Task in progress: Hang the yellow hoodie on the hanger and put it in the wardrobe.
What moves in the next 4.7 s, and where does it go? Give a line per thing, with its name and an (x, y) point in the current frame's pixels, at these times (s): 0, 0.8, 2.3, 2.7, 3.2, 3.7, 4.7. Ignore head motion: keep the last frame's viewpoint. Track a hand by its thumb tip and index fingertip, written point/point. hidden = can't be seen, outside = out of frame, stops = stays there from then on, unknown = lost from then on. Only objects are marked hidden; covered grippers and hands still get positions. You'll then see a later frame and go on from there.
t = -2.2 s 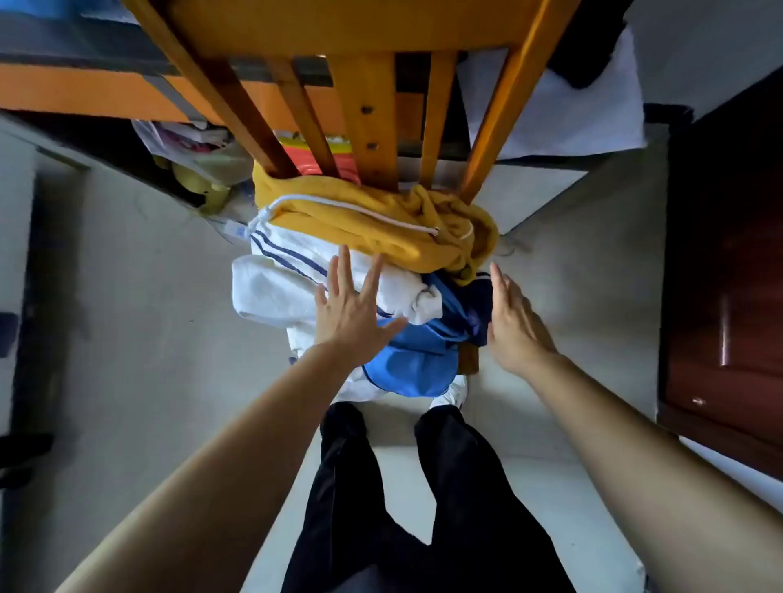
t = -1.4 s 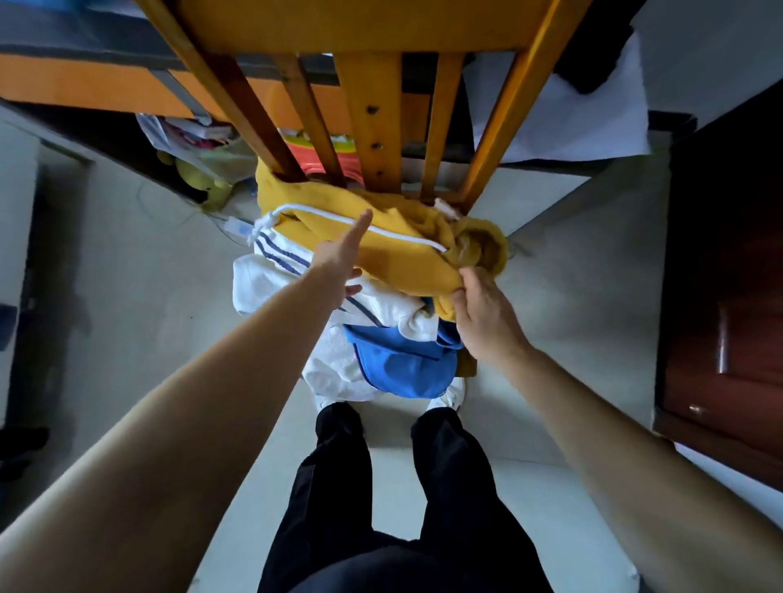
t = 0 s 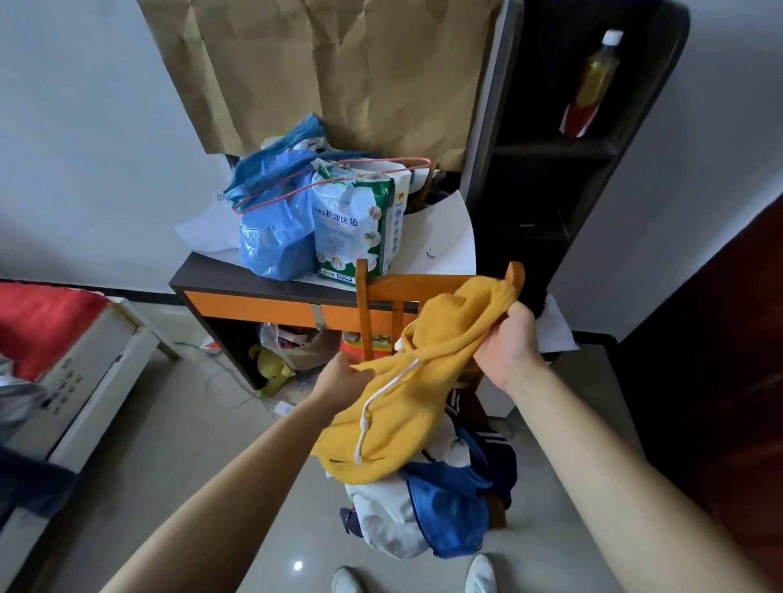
yellow hoodie: (410, 379) (396, 322) (181, 537) outside outside outside hidden
left hand: (372, 370)/(363, 365) (338, 240)/(352, 245) outside outside outside outside unknown
right hand: (502, 293)/(468, 288) (485, 296)/(540, 269) (146, 532)/(163, 478) outside outside outside unknown

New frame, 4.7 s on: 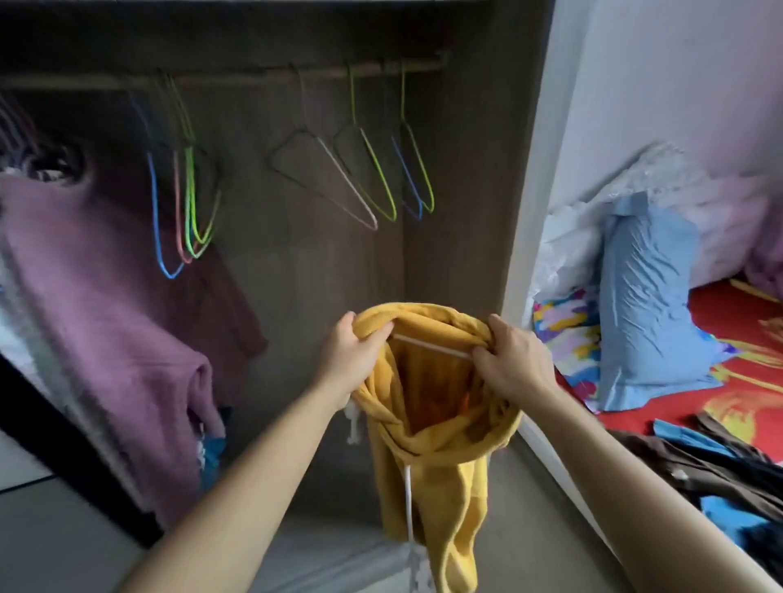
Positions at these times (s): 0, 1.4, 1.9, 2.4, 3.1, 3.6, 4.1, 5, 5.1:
yellow hoodie: (434, 422) (320, 371) (269, 420) (279, 434) (312, 421) (324, 410) (330, 415) (296, 413) (296, 410)
pale pink hanger: (321, 165) (340, 220) (328, 365) (327, 415) (354, 429) (348, 371) (368, 358) (351, 320) (338, 305)
left hand: (387, 316)/(354, 308) (277, 286)/(262, 297) (264, 345)/(241, 337) (270, 354)/(253, 337) (304, 340)/(289, 304) (319, 324)/(312, 301) (318, 318)/(314, 308) (290, 270)/(292, 298) (276, 265)/(282, 294)
right hand: (479, 344)/(482, 342) (342, 256)/(349, 248) (366, 364)/(357, 372) (347, 415)/(354, 441) (353, 391)/(353, 420) (358, 369)/(352, 396) (381, 338)/(373, 365) (321, 414)/(330, 353) (317, 414)/(324, 351)

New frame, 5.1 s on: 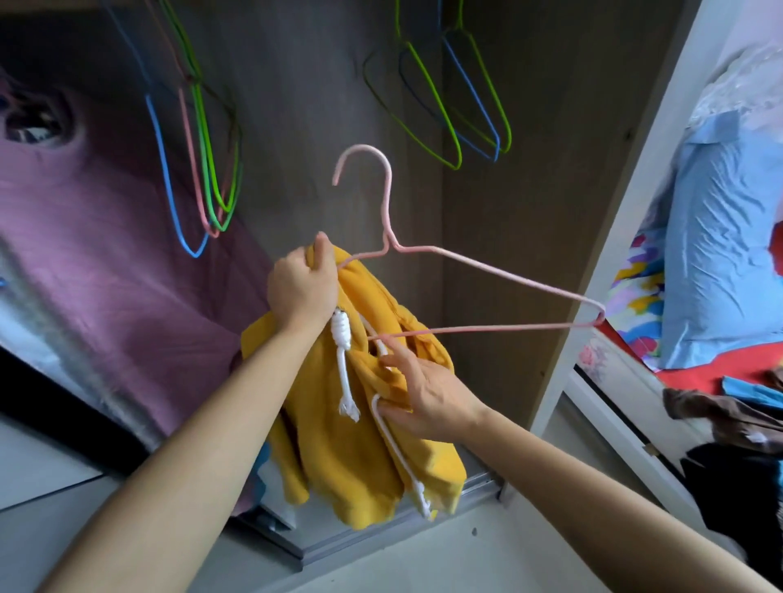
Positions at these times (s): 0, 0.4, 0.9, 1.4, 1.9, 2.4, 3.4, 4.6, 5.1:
yellow hoodie: (355, 403) (363, 391) (383, 391) (379, 381) (383, 381) (395, 382) (406, 391) (448, 378) (421, 393)
pale pink hanger: (398, 279) (368, 287) (372, 282) (357, 290) (350, 293) (357, 300) (380, 300) (424, 296) (443, 272)
left hand: (315, 232)/(323, 266) (293, 255)/(297, 282) (320, 251)/(323, 285) (337, 259)/(326, 283) (338, 267)/(324, 290) (349, 281)/(329, 300) (378, 281)/(358, 304) (381, 314)/(363, 324) (374, 242)/(373, 280)
right hand: (377, 404)/(379, 333) (433, 383)/(447, 375) (464, 346)/(470, 317) (463, 386)/(478, 372) (483, 361)/(499, 339) (510, 345)/(518, 332) (462, 348)/(450, 343) (441, 282)/(460, 297) (460, 260)/(477, 289)

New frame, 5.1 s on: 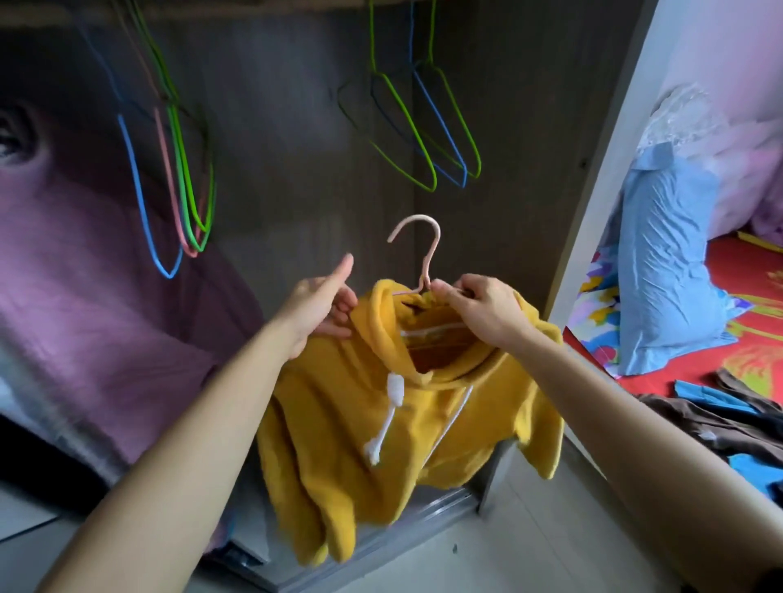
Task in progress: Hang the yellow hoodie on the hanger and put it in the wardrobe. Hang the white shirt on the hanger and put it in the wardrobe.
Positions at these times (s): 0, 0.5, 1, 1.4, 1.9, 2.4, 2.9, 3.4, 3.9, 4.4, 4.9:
yellow hoodie: (404, 410) (424, 377) (417, 379) (426, 365) (363, 249) (361, 238) (367, 264) (353, 228) stops
pale pink hanger: (422, 290) (422, 280) (411, 261) (390, 193) (341, 55) (326, 87) stops
left hand: (355, 262)/(354, 299) (342, 299)/(343, 302) (335, 278)/(337, 272) (321, 201)/(329, 201) (251, 61)/outside (259, 85)/outside (261, 76)/(251, 41) (336, 226)/(335, 177) outside unknown
right hand: (438, 278)/(454, 306) (441, 269)/(444, 280) (430, 254)/(432, 275) (405, 208)/(391, 216) (341, 49)/(327, 54) (329, 95)/(319, 109) (346, 106)/(344, 104) (454, 279)/(477, 248) unknown

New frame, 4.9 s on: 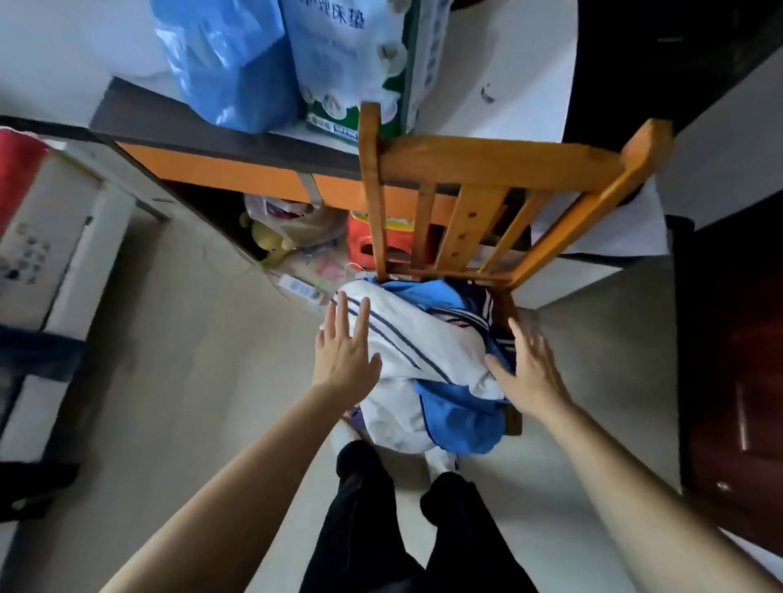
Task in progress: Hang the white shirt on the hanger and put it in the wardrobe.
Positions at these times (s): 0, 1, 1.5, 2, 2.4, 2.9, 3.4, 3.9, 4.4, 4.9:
white shirt with navy collar and stripes: (404, 361) (378, 342) (134, 326) outside outside outside hidden hidden hidden hidden
left hand: (378, 349)/(362, 295) (316, 241)/(305, 230) unknown
right hand: (488, 356)/(515, 318) (437, 199)/(427, 216) (124, 337)/(67, 242) outside outside outside unknown

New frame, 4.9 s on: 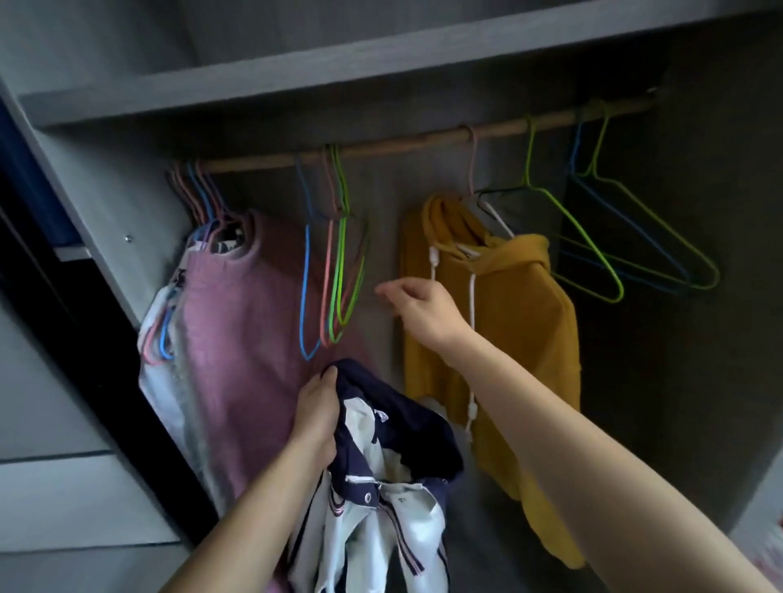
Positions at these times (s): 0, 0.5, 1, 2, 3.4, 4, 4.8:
white shirt with navy collar and stripes: (385, 489) (365, 471) (408, 481) (395, 509) (442, 477) (441, 452) (442, 465)
lime green hanger: (350, 263) (361, 241) (446, 241) (509, 438) (478, 388) (483, 366) (477, 362)
left hand: (333, 368)/(344, 368) (325, 360)/(339, 364) (362, 356)/(377, 357) (380, 371)/(373, 380) (461, 325)/(460, 341) (462, 307)/(454, 328) (432, 308)/(434, 328)
right hand: (387, 284)/(377, 296) (362, 254)/(357, 281) (459, 293)/(453, 312) (581, 473)/(573, 478) (515, 426)/(505, 444) (547, 471)/(640, 423) (555, 457)/(554, 470)

